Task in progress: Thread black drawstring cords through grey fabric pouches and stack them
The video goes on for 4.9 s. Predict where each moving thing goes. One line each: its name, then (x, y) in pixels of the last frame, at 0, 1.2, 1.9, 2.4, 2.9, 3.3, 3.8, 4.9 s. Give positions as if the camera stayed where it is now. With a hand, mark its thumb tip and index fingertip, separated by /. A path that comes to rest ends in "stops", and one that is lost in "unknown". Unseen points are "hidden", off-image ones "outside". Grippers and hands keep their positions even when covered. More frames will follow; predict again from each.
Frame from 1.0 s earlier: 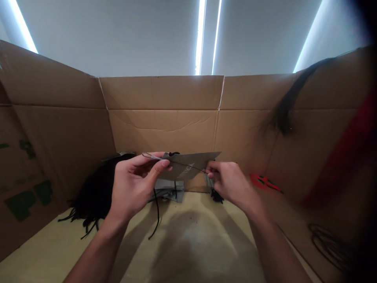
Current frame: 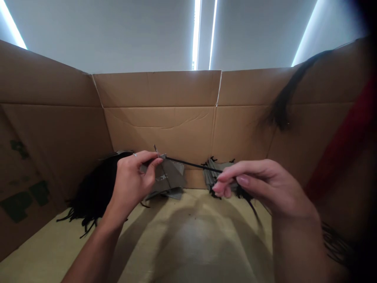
grey fabric pouch: (167, 176) (184, 218) (189, 196) (184, 191) (179, 186) (184, 190) (188, 186) (189, 189)
black drawstring cord: (194, 165) (199, 188) (180, 169) (189, 166) (187, 163) (188, 163) (204, 160) (189, 168)
thin metal threading needle: (163, 169) (188, 215) hidden hidden hidden hidden hidden hidden
left hand: (160, 158)/(162, 159) (189, 182)/(190, 188) (184, 182)/(191, 189) (181, 176)/(188, 180) (172, 165)/(171, 163) (174, 165)/(171, 169) (186, 172)/(183, 169) (181, 169)/(180, 172)
right hand: (231, 178)/(220, 179) (195, 169)/(189, 168) (186, 167)/(177, 171) (184, 167)/(175, 176) (212, 169)/(191, 165) (207, 173)/(190, 177) (203, 174)/(186, 180) (200, 170)/(193, 177)

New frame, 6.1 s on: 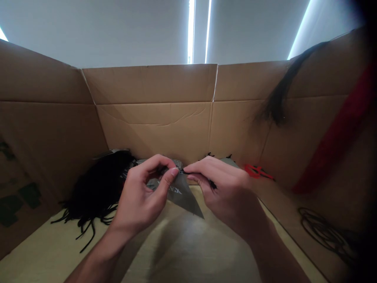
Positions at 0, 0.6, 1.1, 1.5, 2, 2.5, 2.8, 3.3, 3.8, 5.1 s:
grey fabric pouch: (181, 194) (174, 210) (165, 212) (167, 198) (144, 233) (161, 208) (159, 194) (165, 196) (162, 198) (190, 186)
black drawstring cord: (184, 171) (176, 173) (173, 175) (173, 171) (161, 184) (166, 177) (176, 166) (181, 172) (179, 169) (195, 158)
left hand: (179, 168)/(178, 174) (175, 168)/(172, 176) (173, 170)/(169, 177) (171, 167)/(169, 174) (166, 183)/(157, 185) (168, 170)/(164, 177) (161, 162)/(156, 169) (169, 167)/(168, 174) (170, 168)/(172, 177) (183, 171)/(187, 158)
right hand: (192, 172)/(184, 175) (181, 176)/(179, 179) (180, 178)/(178, 184) (179, 174)/(177, 177) (168, 185)/(167, 193) (171, 179)/(166, 182) (197, 165)/(192, 156) (197, 167)/(191, 176) (190, 170)/(186, 179) (191, 165)/(193, 168)

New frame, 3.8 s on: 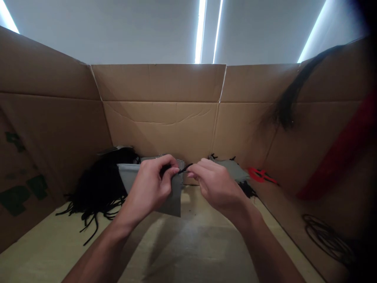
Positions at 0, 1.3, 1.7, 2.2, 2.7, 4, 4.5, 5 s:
grey fabric pouch: (168, 197) (197, 186) (195, 187) (207, 208) (213, 219) (205, 241) (192, 219) (194, 205)
black drawstring cord: (185, 168) (203, 158) (212, 194) (204, 198) (196, 198) (187, 215) (189, 209) (194, 201)
left hand: (177, 167)/(178, 176) (190, 170)/(195, 158) (184, 172)/(193, 171) (192, 176)/(199, 177) (196, 176)/(198, 188) (203, 184)/(199, 196) (190, 179)/(192, 182) (189, 177)/(189, 182)
right hand: (196, 170)/(192, 179) (198, 165)/(201, 169) (208, 166)/(204, 166) (212, 166)/(205, 174) (204, 169)/(203, 167) (210, 168)/(205, 177) (210, 167)/(212, 173) (200, 170)/(201, 176)

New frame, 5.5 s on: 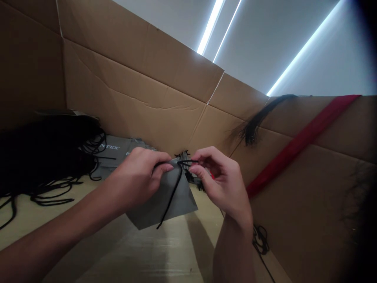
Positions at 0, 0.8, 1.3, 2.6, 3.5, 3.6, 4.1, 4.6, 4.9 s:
grey fabric pouch: (165, 203) (169, 214) (177, 198) (170, 207) (159, 216) (160, 225) (159, 216) (192, 212) (190, 203)
black drawstring cord: (175, 189) (183, 205) (172, 187) (166, 201) (171, 204) (173, 204) (197, 177) (195, 167) (193, 167)
thin metal threading needle: (196, 162) (193, 183) (193, 159) (185, 152) (176, 149) (178, 151) (175, 168) (186, 154) (190, 157)
left hand: (170, 164)/(171, 170) (176, 176)/(187, 161) (174, 158)/(177, 167) (178, 163)/(174, 177) (172, 160)/(168, 171) (176, 166)/(170, 175) (166, 176)/(162, 181) (183, 166)/(176, 175) (184, 168)/(181, 179)
right hand: (189, 166)/(191, 163) (181, 162)/(182, 164) (192, 159)/(192, 151) (189, 169)/(178, 175) (178, 172)/(163, 178) (181, 168)/(170, 180) (270, 175)/(249, 196) (201, 160)/(194, 156) (199, 160)/(192, 159)

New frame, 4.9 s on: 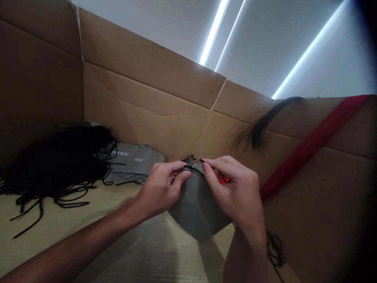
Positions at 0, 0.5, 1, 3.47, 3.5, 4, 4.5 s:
grey fabric pouch: (197, 206) (194, 192) (192, 185) (207, 158) (206, 157) (184, 122) (175, 107)
black drawstring cord: (199, 171) (202, 179) (191, 195) (141, 129) (139, 127) (98, 107) (98, 106)
thin metal threading needle: (196, 162) (197, 166) hidden (143, 96) (140, 93) (111, 89) (110, 98)
left hand: (190, 172)/(188, 183) (185, 171)/(189, 170) (180, 171)/(186, 169) (149, 115)/(146, 133) (147, 114)/(144, 133) (130, 104)/(126, 120) (129, 111)/(123, 116)
right hand: (205, 165)/(197, 164) (205, 165)/(198, 161) (194, 165)/(190, 164) (151, 186)/(151, 189) (151, 186)/(151, 189) (161, 181)/(158, 186) (170, 175)/(168, 173)

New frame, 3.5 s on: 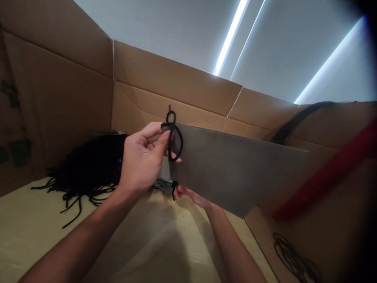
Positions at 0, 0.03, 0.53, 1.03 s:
grey fabric pouch: (230, 167) (229, 166) (207, 132) (198, 119)
black drawstring cord: (175, 140) (173, 138) (139, 121) (136, 120)
thin metal threading needle: (170, 109) (168, 108) (146, 106) (144, 113)
left hand: (183, 128)/(178, 143) (181, 127)/(176, 143) (163, 118)/(159, 132) (158, 123)/(154, 128)
right hand: (172, 191)/(170, 195) (172, 191)/(170, 195) (183, 187)/(178, 192) (194, 182)/(189, 180)

